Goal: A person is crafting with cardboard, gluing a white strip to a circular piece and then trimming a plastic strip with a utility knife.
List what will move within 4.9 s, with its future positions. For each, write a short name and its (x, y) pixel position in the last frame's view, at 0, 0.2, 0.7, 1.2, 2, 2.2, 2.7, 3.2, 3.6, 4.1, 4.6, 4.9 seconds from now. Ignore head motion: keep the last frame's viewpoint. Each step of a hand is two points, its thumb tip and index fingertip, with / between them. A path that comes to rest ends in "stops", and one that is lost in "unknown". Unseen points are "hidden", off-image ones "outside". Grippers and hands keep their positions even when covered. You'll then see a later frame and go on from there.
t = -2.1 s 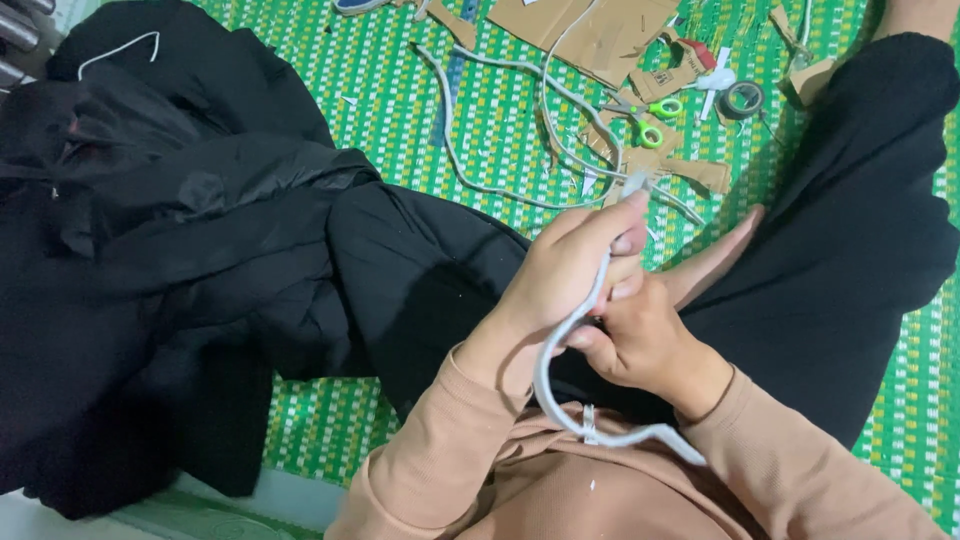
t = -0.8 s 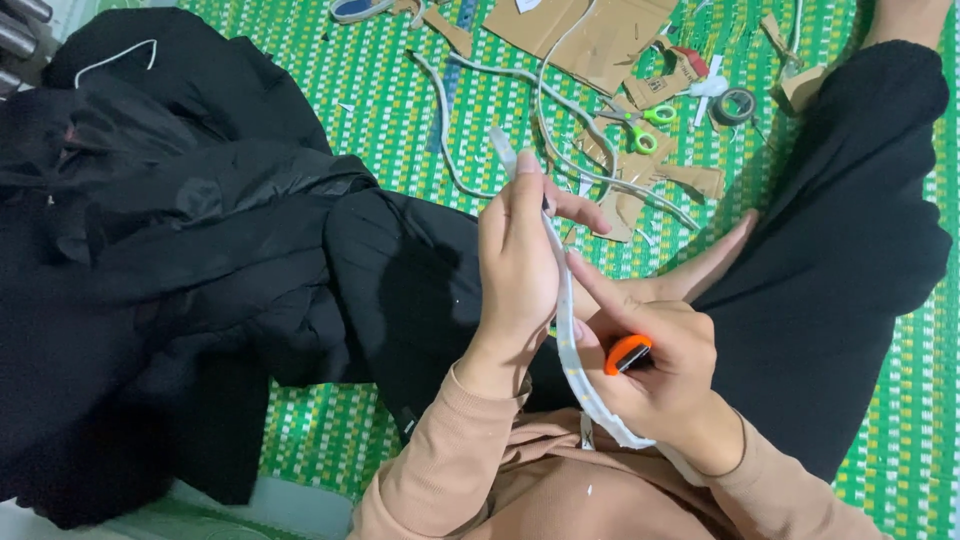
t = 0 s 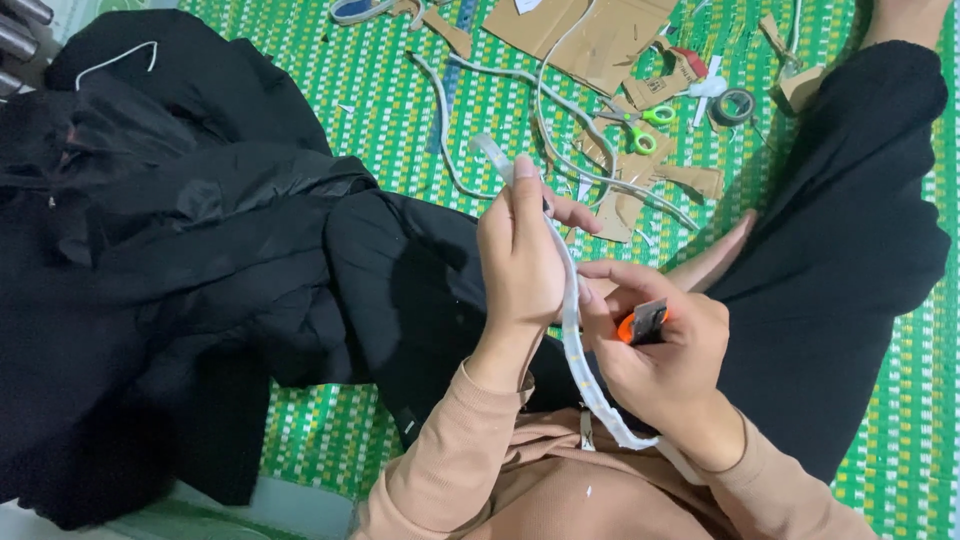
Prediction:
white plastic strip: (571, 300) (577, 298) (587, 289) (585, 281) (574, 272) (573, 269) (579, 271) (574, 268) (576, 275) stops
orange utility knife: (642, 322) (657, 306) (637, 284) (639, 283) (630, 280) (631, 282) (636, 294) (638, 311) (641, 301) (631, 292) (632, 301) (634, 300)
left hand: (521, 171)/(569, 225) (533, 171)/(575, 223) (544, 174)/(588, 222) (538, 171)/(584, 219) (523, 173)/(566, 219) (525, 172)/(556, 219) (521, 183)/(560, 235) (508, 179)/(552, 230) (514, 183)/(553, 226) stops
right hand: (584, 294)/(588, 267) (595, 296)/(593, 273) (603, 262)/(593, 270) (599, 258)/(589, 269) (583, 259)/(572, 263) (586, 262)/(579, 268) (598, 263)/(584, 264) (586, 273)/(585, 266) (593, 281)/(593, 267) (584, 263)/(581, 278) (595, 257)/(583, 273) (597, 258)/(583, 275)

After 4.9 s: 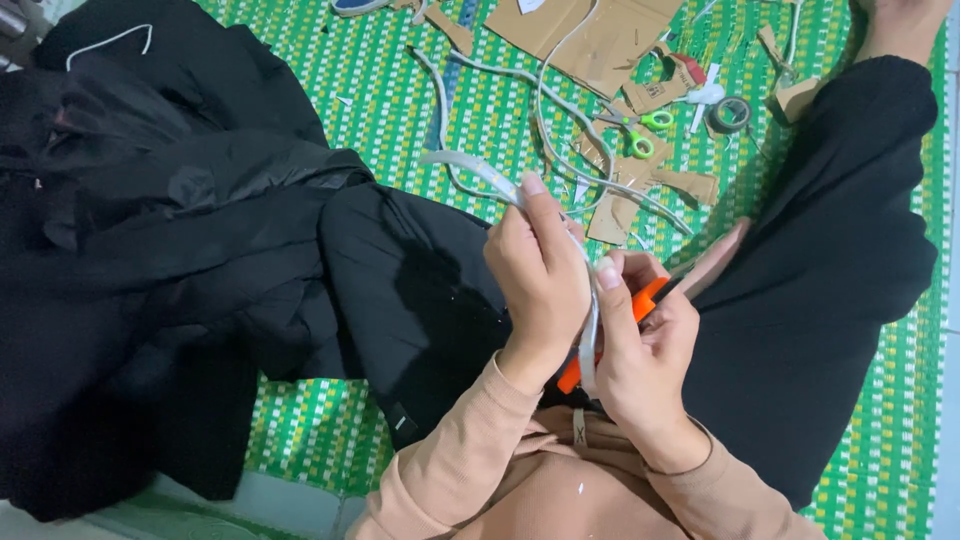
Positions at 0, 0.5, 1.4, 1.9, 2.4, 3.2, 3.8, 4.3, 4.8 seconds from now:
white plastic strip: (591, 279) (605, 281) (587, 277) (624, 282) (575, 271) (584, 289) (613, 295) (584, 298) (577, 301)
orange utility knife: (643, 301) (679, 283) (628, 278) (629, 297) (599, 280) (591, 278) (609, 326) (592, 312) (592, 295)
left hand: (530, 180)/(574, 235) (578, 177)/(609, 256) (608, 153)/(625, 227) (642, 181)/(628, 109) (552, 155)/(645, 215) (558, 183)/(592, 244) (646, 175)/(628, 259) (636, 184)/(633, 241) (621, 158)/(612, 257)
right hand: (608, 258)/(592, 274) (639, 247)/(627, 262) (632, 264)/(612, 259) (639, 276)/(613, 304) (603, 265)/(575, 289) (599, 282)/(578, 335) (634, 297)/(600, 319) (614, 284)/(592, 353) (605, 279)/(593, 349)

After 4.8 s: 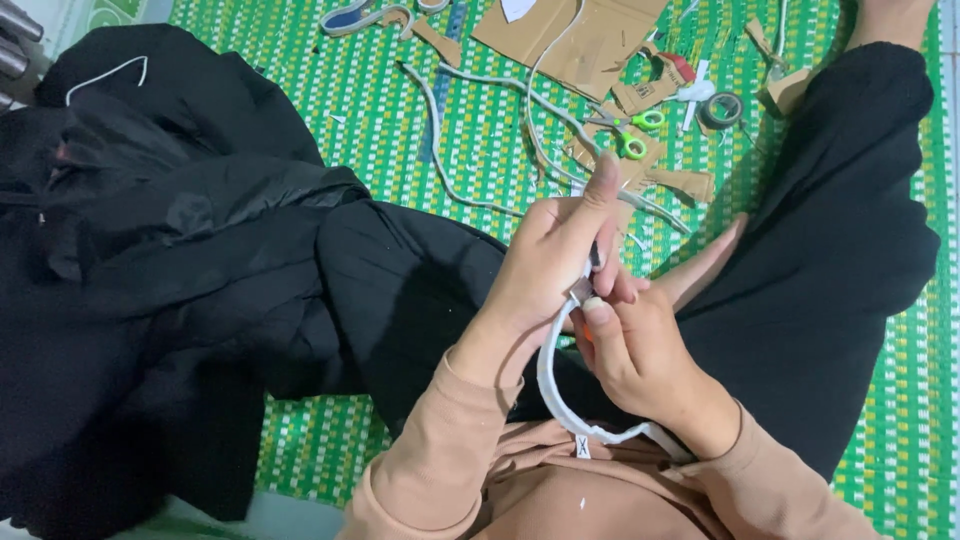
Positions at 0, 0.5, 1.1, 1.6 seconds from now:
orange utility knife: (585, 301) (583, 319) (617, 322) (635, 337)
left hand: (604, 165)/(602, 263) (568, 148)/(598, 255) (550, 133)/(591, 243) (519, 161)/(567, 232)
right hand: (597, 285)/(590, 355) (604, 285)/(586, 339) (655, 287)/(593, 275) (577, 343)/(563, 267)

